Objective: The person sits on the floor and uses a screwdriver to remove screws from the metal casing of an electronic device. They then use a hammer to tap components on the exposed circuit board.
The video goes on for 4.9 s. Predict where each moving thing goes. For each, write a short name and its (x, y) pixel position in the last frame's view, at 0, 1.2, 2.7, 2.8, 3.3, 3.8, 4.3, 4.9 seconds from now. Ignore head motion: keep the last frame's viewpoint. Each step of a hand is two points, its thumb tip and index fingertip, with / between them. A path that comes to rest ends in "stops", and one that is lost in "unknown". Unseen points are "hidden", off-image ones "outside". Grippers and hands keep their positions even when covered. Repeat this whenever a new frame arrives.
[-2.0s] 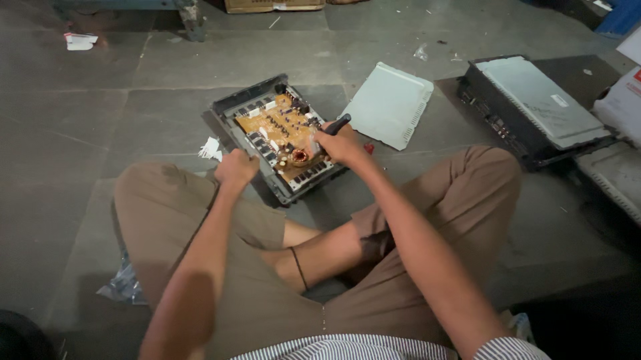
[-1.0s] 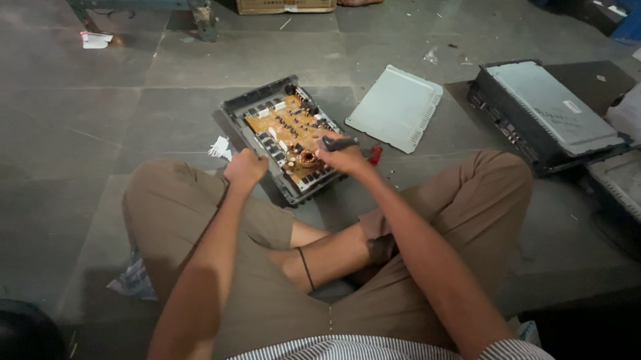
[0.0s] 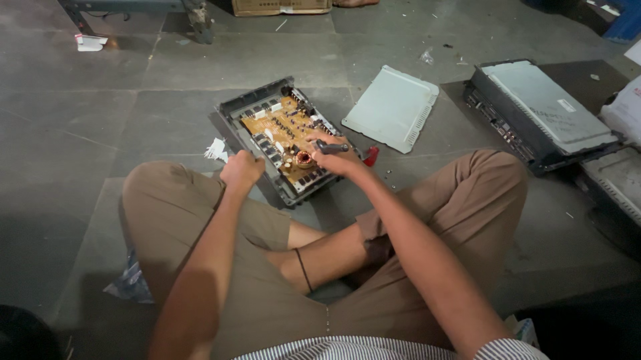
paintbrush with black handle: (324, 148) (326, 139) (326, 145) (307, 148) (316, 148) (313, 146) (301, 154) (292, 163)
left hand: (261, 159)/(250, 162) (263, 159)/(252, 163) (265, 157)/(251, 160) (263, 158)/(251, 161) (265, 160)/(251, 162) (264, 159)/(250, 162) (261, 160)/(250, 161) (256, 144)/(246, 161)
right hand: (315, 153)/(310, 139) (315, 142)/(314, 139) (330, 156)/(334, 153) (309, 163)/(314, 164) (320, 158)/(318, 149) (301, 156)/(303, 155) (291, 169)/(297, 168) (280, 172)/(280, 162)

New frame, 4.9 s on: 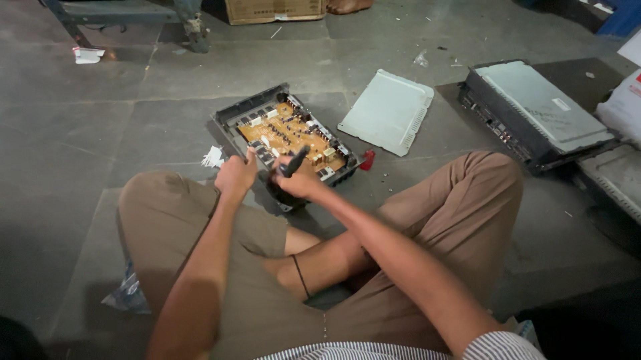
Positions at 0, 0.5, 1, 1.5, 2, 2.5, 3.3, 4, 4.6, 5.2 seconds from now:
paintbrush with black handle: (288, 169) (293, 166) (303, 162) (292, 149) (302, 161) (320, 143) (315, 151) (312, 154) (360, 120) (350, 118)
left hand: (252, 151)/(243, 168) (249, 156)/(243, 164) (255, 160)/(242, 166) (255, 160)/(240, 166) (253, 161)/(237, 166) (253, 158)/(239, 167) (255, 162)/(242, 169) stops
right hand: (276, 178)/(276, 169) (276, 164)/(274, 150) (288, 173)/(292, 180) (281, 158)/(279, 147) (287, 168)/(285, 165) (322, 154)/(324, 150) (321, 158)/(323, 154) (302, 165)/(302, 166) (347, 122)/(347, 112) (344, 119)/(341, 106)

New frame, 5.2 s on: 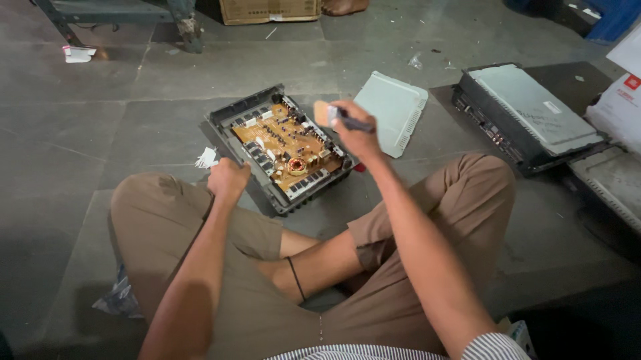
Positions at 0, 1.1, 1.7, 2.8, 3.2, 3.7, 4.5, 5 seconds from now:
paintbrush with black handle: (343, 119) (317, 132) (314, 136) (319, 133) (297, 161) (292, 156) (281, 167) (294, 165)
right hand: (336, 120)/(333, 107) (310, 131)/(310, 125) (309, 140)/(315, 133) (309, 146)/(330, 143) (286, 164)/(288, 163) (284, 160)/(279, 156) (274, 175)/(265, 170) (283, 170)/(276, 169)

